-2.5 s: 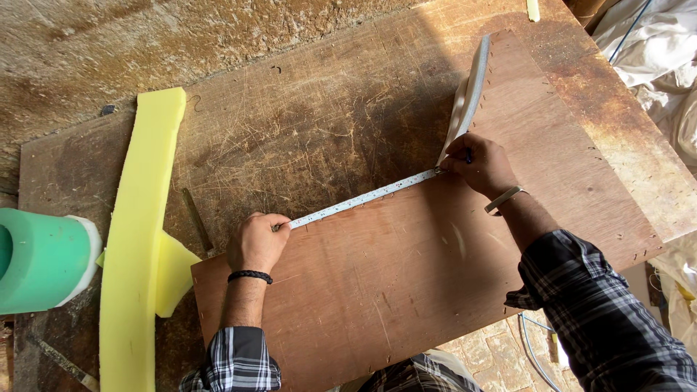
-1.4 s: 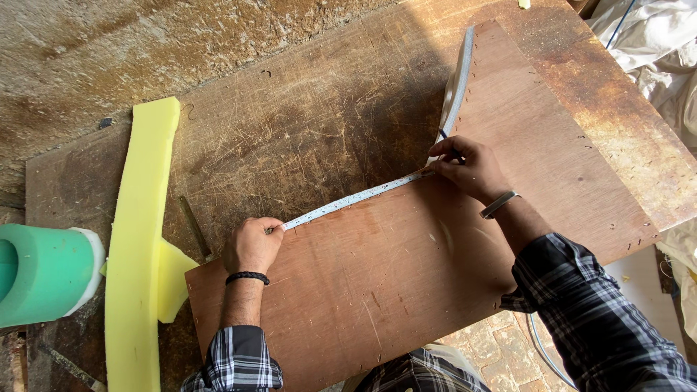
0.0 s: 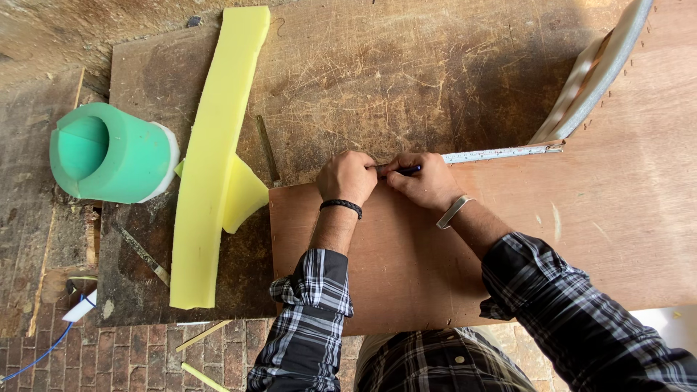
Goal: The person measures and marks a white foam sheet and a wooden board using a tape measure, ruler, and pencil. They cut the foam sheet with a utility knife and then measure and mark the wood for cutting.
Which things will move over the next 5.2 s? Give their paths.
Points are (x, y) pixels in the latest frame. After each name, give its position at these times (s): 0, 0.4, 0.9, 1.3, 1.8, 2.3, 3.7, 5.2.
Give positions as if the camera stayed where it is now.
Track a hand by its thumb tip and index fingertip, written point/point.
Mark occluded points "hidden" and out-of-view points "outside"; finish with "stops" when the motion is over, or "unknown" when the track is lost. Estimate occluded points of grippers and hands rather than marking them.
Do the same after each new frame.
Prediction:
tape measure: (479, 156) (483, 153) (364, 177) (310, 187) (308, 183) (310, 183) (320, 317) (313, 333)
blue pencil: (401, 171) (404, 170) (470, 139) (387, 151) (384, 154) (384, 156) (398, 326) (408, 333)
left hand: (368, 168)/(372, 166) (369, 166)/(374, 166) (297, 186)/(301, 185) (255, 194)/(259, 192) (254, 190)/(258, 187) (257, 191)/(261, 187) (256, 333)/(261, 330) (257, 337)/(266, 330)
right hand: (390, 175)/(388, 171) (391, 176)/(389, 172) (443, 162)/(447, 149) (368, 172)/(372, 157) (362, 167)/(369, 157) (363, 168)/(372, 160) (408, 324)/(392, 319) (390, 335)/(387, 327)

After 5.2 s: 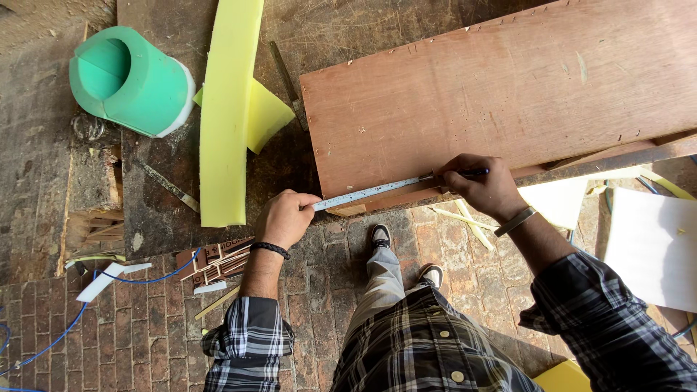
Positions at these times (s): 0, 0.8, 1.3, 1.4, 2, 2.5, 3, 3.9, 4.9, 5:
tape measure: (368, 193) (347, 76) (348, 72) (343, 70) (341, 66) (397, 53) (445, 34) (456, 33) (457, 30) (447, 42)
blue pencil: (463, 173) (481, 168) (452, 91) (438, 56) (422, 41) (517, 11) outside outside outside outside
left hand: (312, 206)/(318, 202) (292, 89)/(298, 88) (290, 82)/(298, 81) (288, 80)/(296, 79) (288, 82)/(295, 82) (337, 64)/(345, 64) (376, 51)/(378, 49) (376, 57)/(374, 58) (372, 60)/(366, 60) (371, 59)/(366, 60)
right hand: (446, 178)/(440, 176) (465, 162)/(456, 168) (435, 91)/(427, 95) (424, 55)/(418, 58) (409, 45)/(405, 46) outside (527, 8)/(534, 0) (544, 5)/outside outside/(562, 2) outside

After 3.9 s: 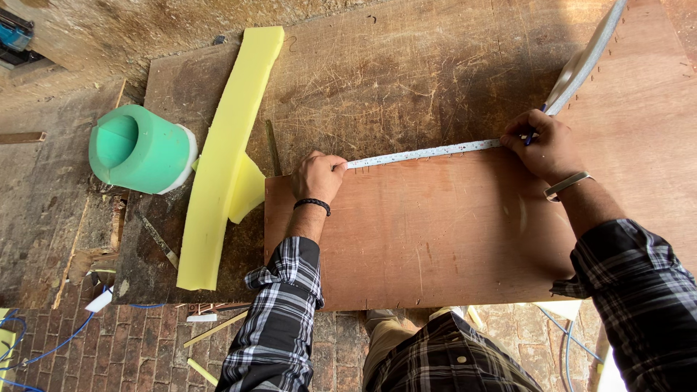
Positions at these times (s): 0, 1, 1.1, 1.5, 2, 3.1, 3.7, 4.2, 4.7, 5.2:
tape measure: (420, 154) (420, 152) (417, 154) (412, 177) (447, 270) (444, 290) (434, 287) (323, 265) (246, 250) (246, 250)
blue pencil: (534, 128) (557, 133) (553, 136) (583, 150) (592, 260) (593, 289) (612, 289) (416, 285) (335, 276) (340, 272)
long yellow foam strip: (221, 156) (221, 156) (221, 156) (221, 156) (221, 156) (221, 156) (221, 156) (221, 156) (217, 165) (194, 155)
left hand: (343, 167)/(342, 166) (338, 170)/(335, 167) (338, 169)/(335, 167) (335, 188)/(334, 184) (356, 279)/(356, 276) (351, 298)/(350, 294) (350, 304)/(348, 299) (245, 275)/(233, 267) (243, 239)/(212, 219) (219, 243)/(192, 224)
right hand: (507, 138)/(512, 132) (531, 138)/(524, 140) (532, 137)/(525, 137) (576, 143)/(560, 140) (556, 267)/(560, 255) (571, 282)/(565, 281) (590, 275)/(577, 276) (402, 278)/(393, 280) (322, 268)/(320, 265) (329, 265)/(327, 260)

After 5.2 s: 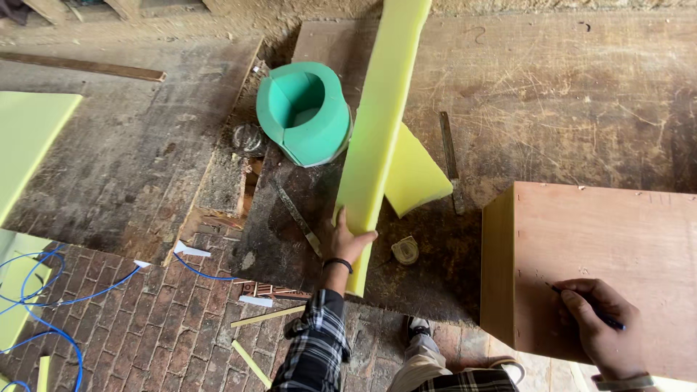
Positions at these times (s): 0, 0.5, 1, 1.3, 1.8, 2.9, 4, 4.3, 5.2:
blue pencil: (590, 307) (588, 307) (585, 305) (580, 305) (581, 298) outside (694, 390) outside outside
long yellow foam strip: (378, 131) (374, 147) (390, 154) stops
metal ruler: (451, 162) (451, 162) (451, 162) (451, 162) (457, 154) outside (683, 283) stops
left hand: (377, 233)/(341, 205) (382, 247)/(348, 215) (361, 221)/(353, 215) (453, 214)/(451, 205) (465, 200)/(452, 196) (636, 348)/(630, 334) (638, 287)/(633, 229) stops
right hand: (570, 295)/(560, 288) (565, 294)/(557, 287) (566, 293)/(558, 286) (562, 293)/(554, 285) (563, 288)/(556, 280) (674, 379)/(677, 342) (659, 381)/(662, 341) (660, 382)/(663, 341) (679, 378)/(673, 369)

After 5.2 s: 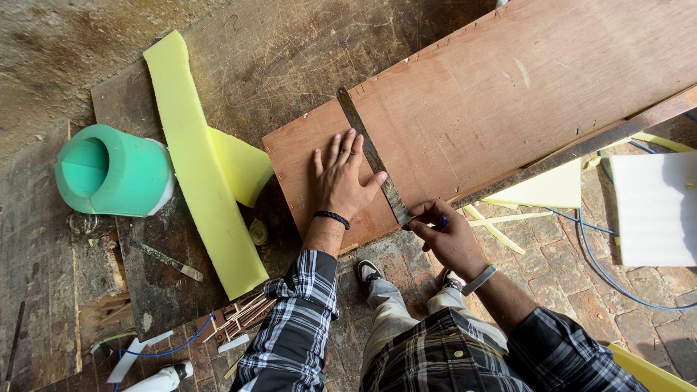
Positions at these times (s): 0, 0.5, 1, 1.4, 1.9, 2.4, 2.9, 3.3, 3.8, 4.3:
blue pencil: (436, 222) (369, 102) (368, 124) (430, 226) (377, 133) (427, 217) (452, 222) (556, 181) (571, 161) (582, 157)
metal ruler: (374, 158) (367, 160) (362, 158) (367, 157) (366, 156) (368, 157) (383, 152) (499, 92) (518, 81) (522, 78)
left hand: (383, 175)/(358, 136) (376, 176)/(354, 139) (373, 174)/(353, 137) (383, 174)/(358, 131) (380, 173)/(359, 135) (383, 173)/(358, 131) (403, 167)/(375, 129) (499, 116)/(468, 71) (513, 104)/(483, 60) (515, 105)/(484, 62)
right hand: (419, 222)/(418, 217) (363, 101)/(361, 99) (362, 131)/(367, 125) (426, 228)/(424, 216) (370, 134)/(374, 129) (413, 219)/(417, 217) (431, 215)/(425, 221) (526, 172)/(513, 179) (547, 151)/(534, 164) (556, 147)/(545, 162)

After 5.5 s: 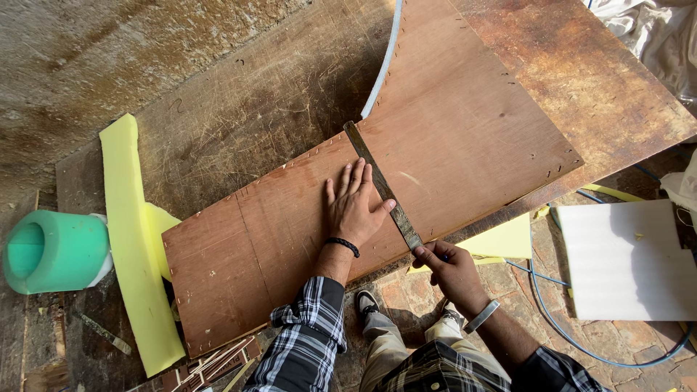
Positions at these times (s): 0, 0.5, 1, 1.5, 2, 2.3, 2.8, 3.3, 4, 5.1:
blue pencil: hidden hidden (425, 206) (373, 120) (399, 181) (443, 259) (394, 171) (373, 145) (455, 271) (174, 326)
metal ruler: (383, 188) (384, 189) (382, 191) (385, 190) (385, 192) (386, 194) (384, 192) (384, 191) (356, 210) (147, 327)
left hand: (393, 201)/(366, 163) (392, 202)/(368, 164) (391, 204)/(366, 166) (391, 203)/(367, 167) (391, 205)/(368, 170) (394, 208)/(369, 170) (390, 206)/(365, 169) (389, 206)/(365, 169) (366, 227)/(337, 189) (147, 321)/(141, 305)
right hand: (418, 249)/(416, 261) (419, 253)/(416, 263) (450, 178)/(424, 205) (369, 125)/(367, 122) (391, 186)/(392, 180) (432, 266)/(432, 260) (392, 175)/(389, 166) (368, 152)/(370, 144) (457, 281)/(448, 269) (180, 341)/(179, 321)

